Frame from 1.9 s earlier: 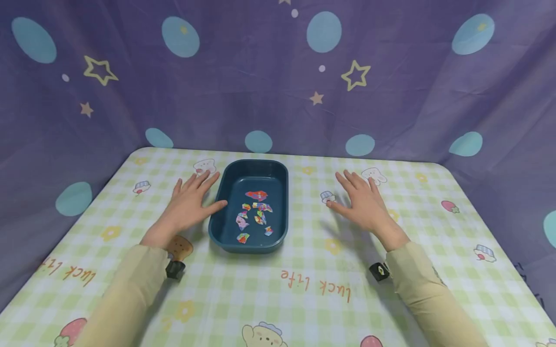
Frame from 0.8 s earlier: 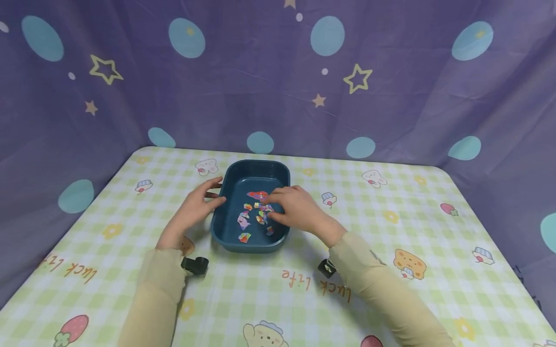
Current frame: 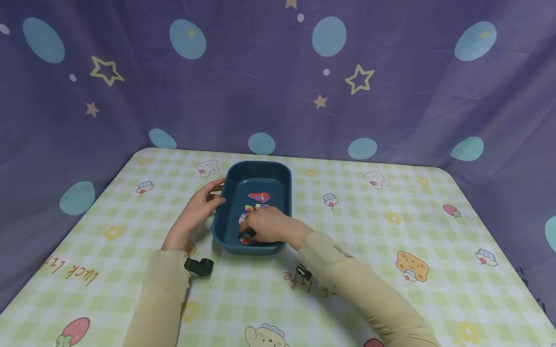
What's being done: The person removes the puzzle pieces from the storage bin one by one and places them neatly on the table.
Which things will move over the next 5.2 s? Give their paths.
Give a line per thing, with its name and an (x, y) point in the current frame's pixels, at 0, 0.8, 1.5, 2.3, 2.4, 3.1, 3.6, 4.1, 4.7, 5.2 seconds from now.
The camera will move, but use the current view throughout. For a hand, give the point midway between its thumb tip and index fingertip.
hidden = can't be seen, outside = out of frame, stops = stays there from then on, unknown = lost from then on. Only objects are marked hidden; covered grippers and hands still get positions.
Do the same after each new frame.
small orange and green puzzle piece: (246, 240) (247, 234) (264, 213) (303, 192) (307, 192) (320, 193) stops
right hand: (238, 240) (243, 237) (262, 212) (300, 193) (303, 192) (317, 191) (322, 193) (321, 195) (320, 194) (296, 190)

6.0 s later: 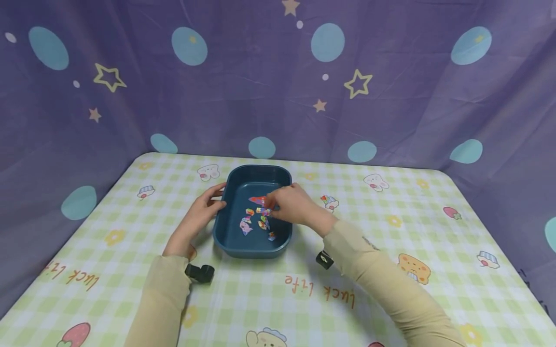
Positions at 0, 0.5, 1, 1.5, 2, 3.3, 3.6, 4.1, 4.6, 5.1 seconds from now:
small blue and purple puzzle piece: (271, 236) hidden hidden hidden hidden (272, 212) (286, 201) (308, 195) (326, 196) (335, 199)
right hand: (262, 212) (259, 232) (266, 236) (267, 237) (265, 236) (266, 212) (278, 201) (300, 196) (320, 195) (330, 196)

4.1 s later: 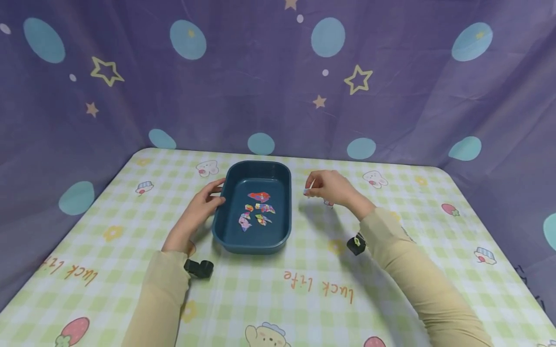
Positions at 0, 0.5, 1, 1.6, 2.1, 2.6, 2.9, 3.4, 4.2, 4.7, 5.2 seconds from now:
small blue and purple puzzle piece: (308, 191) (325, 192) (334, 195) stops
right hand: (300, 192) (319, 191) (329, 192) (330, 193) (330, 193) (321, 189) (307, 187) (285, 189) (256, 206) (254, 213) (255, 217)

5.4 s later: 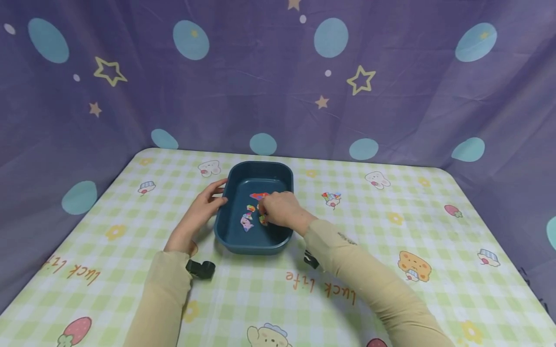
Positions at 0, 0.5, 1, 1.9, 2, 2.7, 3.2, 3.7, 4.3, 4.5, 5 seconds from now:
narrow green and purple puzzle piece: (263, 216) (262, 213) (264, 203) (307, 190) (312, 188) (343, 195) stops
right hand: (257, 218) (255, 213) (257, 201) (299, 185) (305, 185) (337, 189) (343, 191) (342, 193) (334, 187) (320, 186) (287, 188)

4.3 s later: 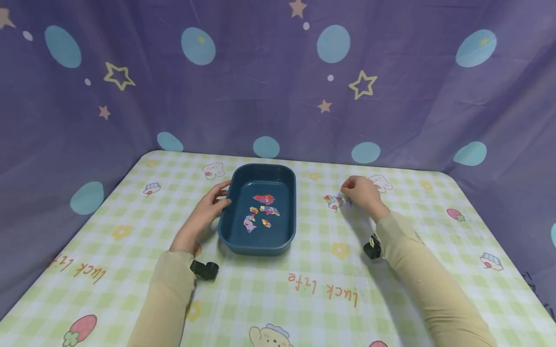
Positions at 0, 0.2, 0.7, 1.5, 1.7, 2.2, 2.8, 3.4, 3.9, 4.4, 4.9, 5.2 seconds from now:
small red and yellow puzzle piece: (266, 224) (266, 224) (266, 224) (266, 224) (266, 224) (266, 222) (264, 222) (263, 214) (267, 200) (284, 186) (309, 182) (323, 183)
right hand: (336, 190) (323, 189) (290, 190) (259, 212) (259, 216) (260, 223) (260, 224) (258, 218) (263, 203) (278, 191) (301, 185) (314, 185)

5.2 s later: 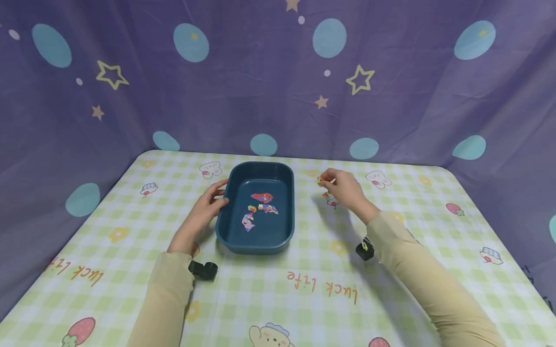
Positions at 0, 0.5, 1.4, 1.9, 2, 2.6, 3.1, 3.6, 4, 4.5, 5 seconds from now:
small red and yellow puzzle piece: (321, 180) (338, 184) (355, 195) stops
right hand: (312, 182) (333, 186) (350, 196) (351, 197) (351, 197) (325, 190) (294, 189) (262, 197) (246, 211) (242, 226) (243, 228)

